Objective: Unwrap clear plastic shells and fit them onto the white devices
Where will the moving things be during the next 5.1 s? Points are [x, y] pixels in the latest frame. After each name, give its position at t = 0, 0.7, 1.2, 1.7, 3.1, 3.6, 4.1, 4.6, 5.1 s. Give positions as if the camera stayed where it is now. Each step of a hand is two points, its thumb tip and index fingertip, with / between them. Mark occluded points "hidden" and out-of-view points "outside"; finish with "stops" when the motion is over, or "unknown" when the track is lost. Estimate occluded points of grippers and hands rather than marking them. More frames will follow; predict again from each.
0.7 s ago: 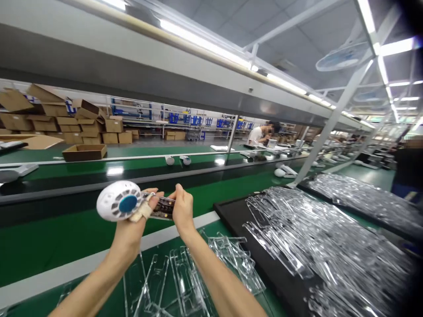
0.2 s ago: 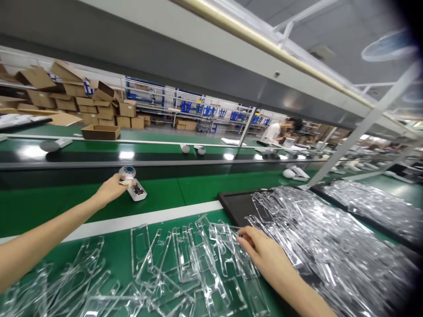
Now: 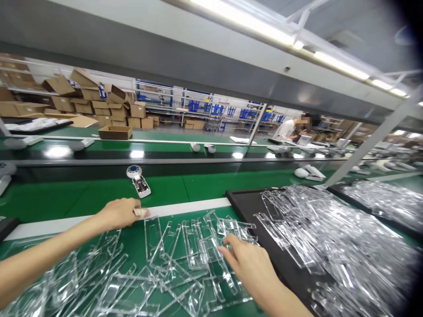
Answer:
bunch of clear plastic shells: hidden [163, 238] [163, 236] [161, 233] [154, 235] [155, 219] [156, 221] [174, 213] [173, 197]
bunch of clear plastic shells: [205, 245] [205, 245] [196, 240] [202, 239] [200, 231] [202, 231] [202, 233] [196, 223] [203, 221]
left hand: [152, 211]/[140, 215] [155, 216]/[154, 218] [166, 233]/[161, 239] [162, 223]/[159, 227] [150, 224]/[153, 229] [155, 215]/[160, 216] [155, 218]/[160, 217] [173, 212]/[179, 205] [168, 196]/[176, 189]
right hand: [224, 244]/[227, 248] [227, 238]/[213, 224] [205, 227]/[198, 226] [217, 227]/[218, 233] [194, 239]/[202, 232] [201, 243]/[199, 233] [192, 220]/[195, 213] [187, 218]/[191, 211] [195, 215]/[200, 209]

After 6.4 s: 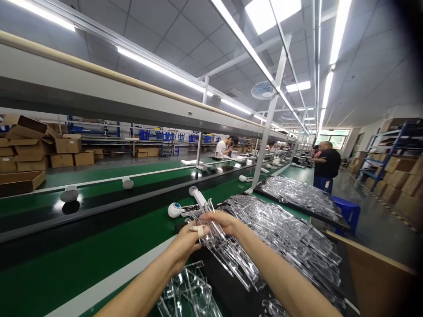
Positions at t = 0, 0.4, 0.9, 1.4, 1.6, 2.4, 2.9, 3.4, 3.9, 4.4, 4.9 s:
stack of clear plastic shells: hidden [172, 290] [172, 290] [145, 312] [142, 271] [131, 291] outside outside outside outside [202, 309]
small bunch of clear plastic shells: hidden hidden hidden hidden hidden [189, 291] [189, 291] [189, 291] [155, 303] [174, 295] [156, 290]
left hand: [207, 227]/[202, 219] [198, 232]/[194, 223] [145, 299]/[165, 273] [138, 285]/[150, 288] [132, 268]/[143, 262] [147, 284]/[152, 278] [155, 291]/[164, 282] [166, 310]/[167, 310] [138, 287]/[145, 290] [164, 295]/[165, 289] [160, 296]/[160, 295]
right hand: [199, 214]/[200, 219] [206, 223]/[209, 223] [187, 291]/[189, 280] [189, 306]/[180, 294] [175, 307]/[170, 315] [144, 258]/[138, 272] outside outside outside outside [203, 307]/[207, 305]

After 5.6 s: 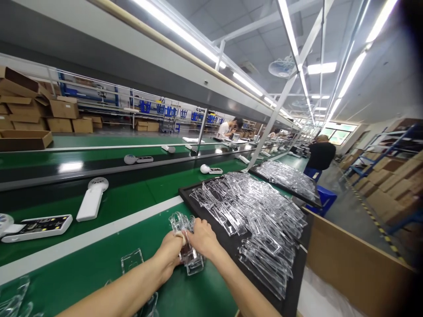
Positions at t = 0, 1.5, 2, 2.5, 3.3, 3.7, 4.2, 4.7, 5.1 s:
white handheld fan with blue center: [28, 228] outside outside outside outside outside outside outside outside
left hand: [188, 243]/[189, 234] outside outside unknown
right hand: [184, 230]/[193, 225] [107, 228]/[112, 239] unknown

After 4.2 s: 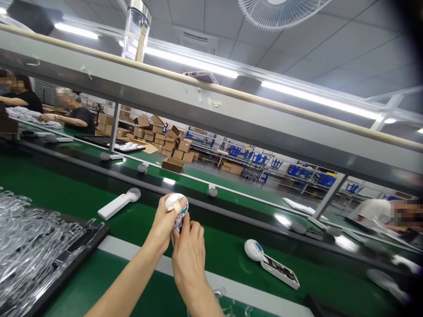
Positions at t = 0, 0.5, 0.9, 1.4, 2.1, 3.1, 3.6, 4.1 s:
white handheld fan with blue center: [177, 216] [182, 210] [181, 204] [175, 218] [132, 208] stops
white handheld fan with blue center: [120, 203] [120, 203] [120, 203] [96, 189] [149, 162] [172, 213] [185, 221] [195, 213]
clear plastic shell: [181, 229] [187, 222] [187, 216] [182, 222] [140, 214] stops
clear plastic shell: hidden hidden hidden hidden [188, 305] [161, 298] [182, 234] [201, 228]
left hand: [184, 196]/[176, 196] [189, 204]/[187, 203] [195, 196]/[190, 197] [129, 186]/[117, 183] [147, 162]/[147, 158] [164, 176]/[162, 180] [180, 185]/[179, 188] [203, 209]/[199, 205]
right hand: [178, 227]/[185, 212] [187, 233]/[190, 210] [202, 204]/[192, 215] [194, 217]/[192, 226] outside/[178, 283] outside/[172, 277] [180, 245]/[189, 214] [206, 237]/[205, 210]

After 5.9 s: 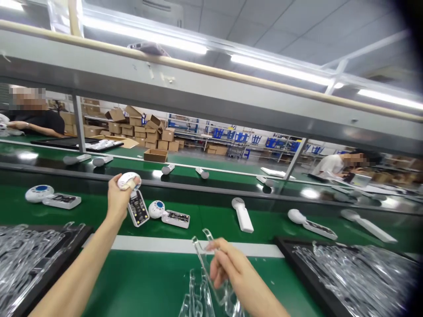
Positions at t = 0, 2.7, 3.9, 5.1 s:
white handheld fan with blue center: [242, 214] [191, 199] [192, 199] [93, 199]
clear plastic shell: [211, 264] [144, 207] stops
clear plastic shell: hidden [225, 249] [201, 213] [102, 202]
left hand: [143, 177]/[132, 174] [193, 183]/[192, 184] [202, 193]/[199, 194] [196, 194]/[185, 189]
right hand: [215, 246]/[205, 252] [224, 240]/[220, 232] [209, 209]/[206, 198] [193, 175]/[194, 194]

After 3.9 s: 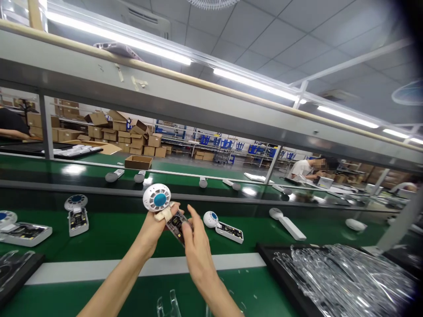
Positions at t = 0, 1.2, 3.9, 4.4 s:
white handheld fan with blue center: [167, 212] [38, 221] stops
white handheld fan with blue center: [223, 227] [223, 227] [149, 218] [156, 212]
clear plastic shell: [178, 227] [52, 224] stops
clear plastic shell: hidden hidden [181, 229] [160, 227]
left hand: [180, 205]/[178, 205] [175, 205]/[165, 199] [155, 185]/[151, 180] [157, 187]/[154, 183]
right hand: [188, 222]/[186, 209] [171, 185]/[171, 206] [183, 234]/[189, 211] [162, 234]/[170, 208]

